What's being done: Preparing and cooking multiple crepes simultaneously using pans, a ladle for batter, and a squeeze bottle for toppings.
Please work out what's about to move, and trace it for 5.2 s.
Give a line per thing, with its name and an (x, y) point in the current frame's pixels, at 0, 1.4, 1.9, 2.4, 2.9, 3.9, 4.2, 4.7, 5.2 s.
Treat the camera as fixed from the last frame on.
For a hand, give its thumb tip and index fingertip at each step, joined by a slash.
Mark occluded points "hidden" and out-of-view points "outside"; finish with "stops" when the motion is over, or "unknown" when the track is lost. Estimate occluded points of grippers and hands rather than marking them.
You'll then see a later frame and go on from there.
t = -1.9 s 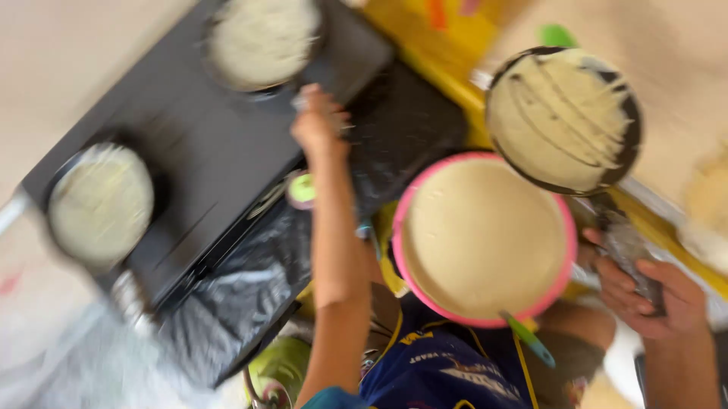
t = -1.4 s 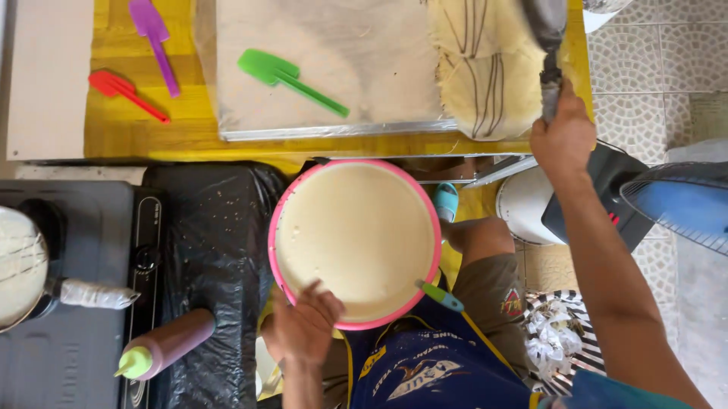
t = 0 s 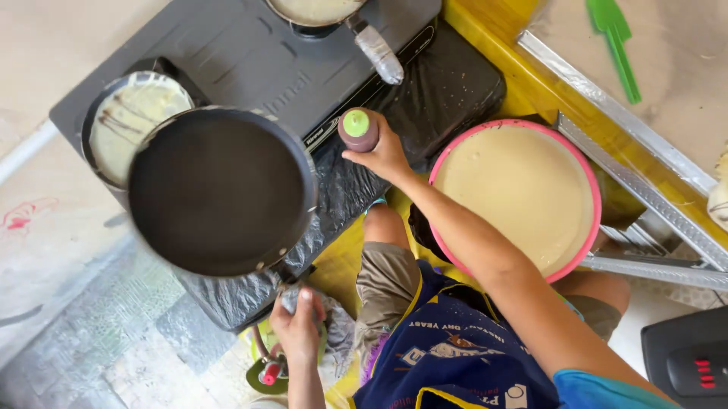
small frying pan with wrapped handle: (222, 191) (427, 175) (322, 174) (489, 190) (506, 186) (509, 169) (548, 170) (579, 224) (586, 220)
squeeze bottle with green cap: (359, 130) (550, 159) (459, 147) (381, 137) stops
ladle with green handle: (552, 291) (552, 291) (555, 277) (558, 263) (644, 252) (600, 211) (585, 226) (616, 227) (642, 230)
left hand: (309, 289)/(310, 300) (404, 280)/(401, 296) (359, 300)/(366, 318) (444, 265)/(427, 281) (443, 241)/(417, 242) (478, 254)/(478, 268) (505, 239)/(500, 260) (512, 278)/(496, 287) (514, 288)/(498, 296)
right hand: (347, 153)/(369, 111) (525, 167)/(563, 132) (398, 176)/(416, 136) (575, 275)/(574, 280) (703, 302)/(701, 272) (674, 279)/(657, 249) (657, 297)/(645, 267) (653, 299)/(666, 270) (690, 322)/(698, 284)

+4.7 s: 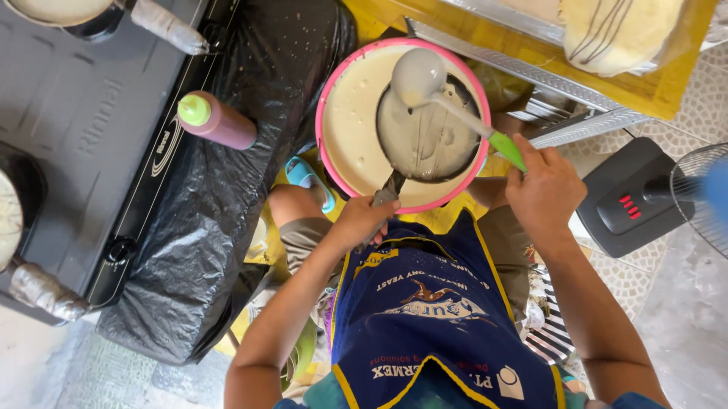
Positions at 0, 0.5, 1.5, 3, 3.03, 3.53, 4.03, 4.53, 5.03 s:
small frying pan with wrapped handle: (429, 127) (435, 121) (413, 145) (79, 102) (58, 114) outside outside stops
small frying pan with wrapped handle: (8, 218) (8, 218) (8, 218) outside outside (340, 22) outside outside (264, 49)
ladle with green handle: (464, 116) (477, 109) (459, 189) hidden hidden (469, 202) stops
left hand: (398, 204)/(389, 218) (405, 213)/(397, 226) (347, 209)/(338, 217) (156, 233)/(170, 238) (149, 232)/(163, 238) (45, 251)/(82, 249) (229, 256)/(263, 260) (272, 221)/(291, 233) (405, 178)/(376, 153)
right hand: (521, 169)/(519, 138) (547, 177)/(536, 140) (487, 201)/(481, 188) outside outside (434, 158)/(389, 150) (645, 66)/(683, 42) (631, 57)/(683, 10) (402, 138)/(384, 168)

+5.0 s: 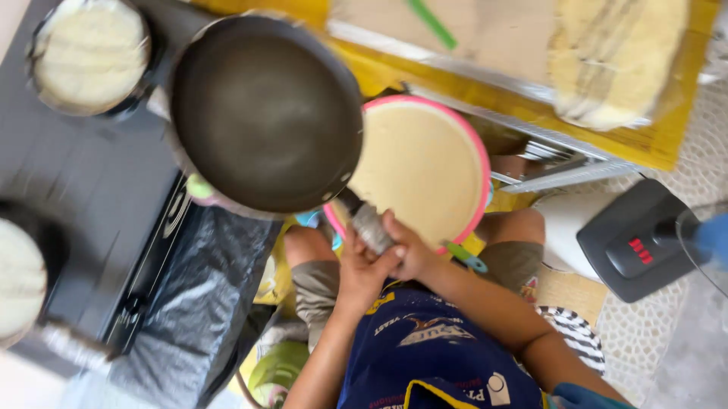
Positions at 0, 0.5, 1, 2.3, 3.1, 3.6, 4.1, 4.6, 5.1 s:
small frying pan with wrapped handle: (267, 114) (76, 329) (273, 226) (93, 289) (188, 202) (258, 139) (399, 175) (392, 189) (368, 204)
squeeze bottle with green cap: (202, 189) (216, 187) (397, 183) (254, 182) (220, 186) stops
ladle with green handle: (462, 254) (462, 254) (462, 254) (462, 254) (462, 254) (462, 254) (462, 254) (462, 254) (467, 214)
left hand: (394, 248)/(368, 222) (234, 371)/(229, 371) (311, 319)/(312, 331) (253, 364)/(256, 366) unknown
right hand: (393, 206)/(376, 234) (216, 211)/(223, 148) (379, 198)/(392, 159) (246, 216)/(250, 160) outside (519, 86)/(517, 80) (594, 346)/(588, 337) (518, 261)/(528, 243) (503, 229)/(504, 230)

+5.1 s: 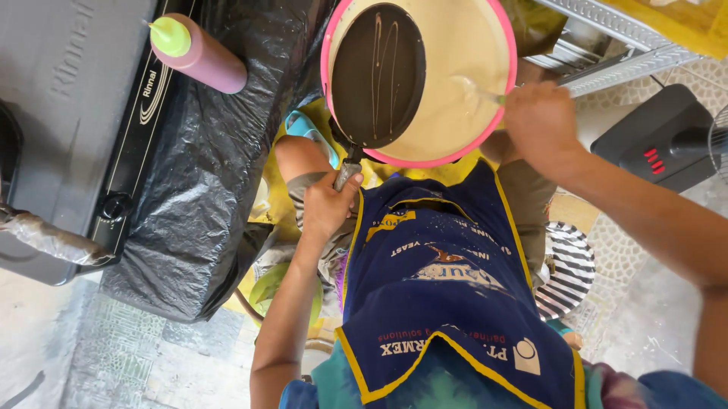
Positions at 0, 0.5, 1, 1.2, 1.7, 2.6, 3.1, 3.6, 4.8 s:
small frying pan with wrapped handle: (378, 76) (389, 49) (359, 32) (359, 45) (374, 10) (454, 61) (414, 60) (411, 51) (384, 46)
ladle with green handle: (487, 95) (520, 93) (464, 37) (461, 14) (464, 73) (517, 64) (527, 61) (523, 65) (478, 146)
left hand: (362, 175)/(351, 195) (353, 138)/(333, 145) (350, 114)/(351, 140) (341, 134)/(357, 151) (387, 133)/(393, 145) (417, 166)/(406, 175) (387, 153)/(379, 166) (387, 150)/(378, 163) (380, 151)/(377, 156)
right hand: (525, 112)/(526, 114) (606, 121)/(594, 89) (559, 97)/(539, 57) (545, 84)/(537, 38) (573, 133)/(548, 103) (587, 131)/(593, 92) (579, 128)/(588, 94) (574, 131)/(583, 95) (460, 137)/(467, 116)

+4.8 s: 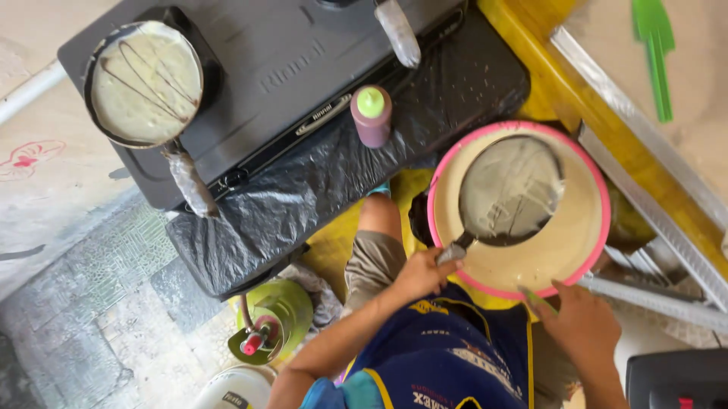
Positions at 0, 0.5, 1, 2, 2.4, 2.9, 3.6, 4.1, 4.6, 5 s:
small frying pan with wrapped handle: (396, 31) outside outside outside (609, 72) (193, 149) (519, 239) (538, 245) (306, 152) (344, 158)
small frying pan with wrapped handle: (512, 190) (504, 76) outside outside stops
squeeze bottle with green cap: (371, 116) (371, 116) (371, 116) (371, 116) (371, 116) (373, 121) (576, 274) (608, 353) (451, 143) (420, 137)
ladle with green handle: (536, 302) (546, 312) (546, 312) (546, 312) (546, 312) (546, 312) (546, 312) hidden hidden hidden
left hand: (461, 264)/(453, 263) (469, 173)/(462, 187) (401, 3)/(406, 21) (464, 164)/(489, 192) (604, 280)/(592, 217) (287, 274)/(289, 279) (459, 307)/(447, 313) (476, 316)/(457, 321) (344, 290)/(341, 302) (363, 297)/(363, 289)
right hand: (534, 294)/(547, 278) outside (671, 147)/(624, 105) outside (626, 238)/(605, 235) (358, 157)/(399, 101) (542, 288)/(582, 257) (570, 338)/(609, 329) (430, 160)/(464, 118) (415, 174)/(424, 169)

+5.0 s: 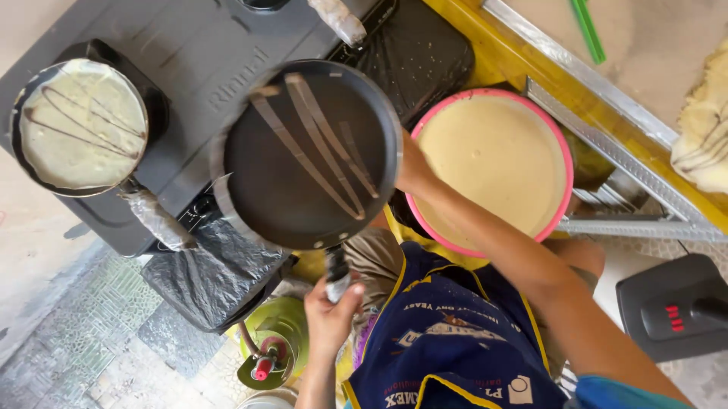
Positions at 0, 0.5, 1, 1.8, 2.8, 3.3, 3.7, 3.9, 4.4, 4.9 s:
small frying pan with wrapped handle: (308, 155) (457, 167) (473, 155) (471, 141) (537, 188) (544, 184) (507, 168) (543, 194) (504, 182) (494, 176)
squeeze bottle with green cap: (374, 115) (333, 114) stops
ladle with green handle: hidden (538, 225) (608, 208) (584, 159) (579, 192) (606, 192) (594, 224) (573, 245) (534, 257) hidden
left hand: (359, 286)/(357, 278) (427, 248)/(410, 259) (421, 221)/(397, 224) (430, 208)/(434, 227) (488, 248)/(473, 262) (486, 258)/(473, 270) (445, 237)/(419, 234) (441, 233)/(431, 239) (437, 234)/(424, 239) (442, 237)/(425, 237)
right hand: (382, 155)/(389, 148) (547, 237)/(551, 237) (669, 244)/(654, 216) (633, 216)/(626, 186) (607, 249)/(619, 225) (632, 260)/(646, 233) (624, 270)/(626, 246) (595, 275)/(587, 252) (555, 272)/(546, 258) (496, 259)/(503, 235)

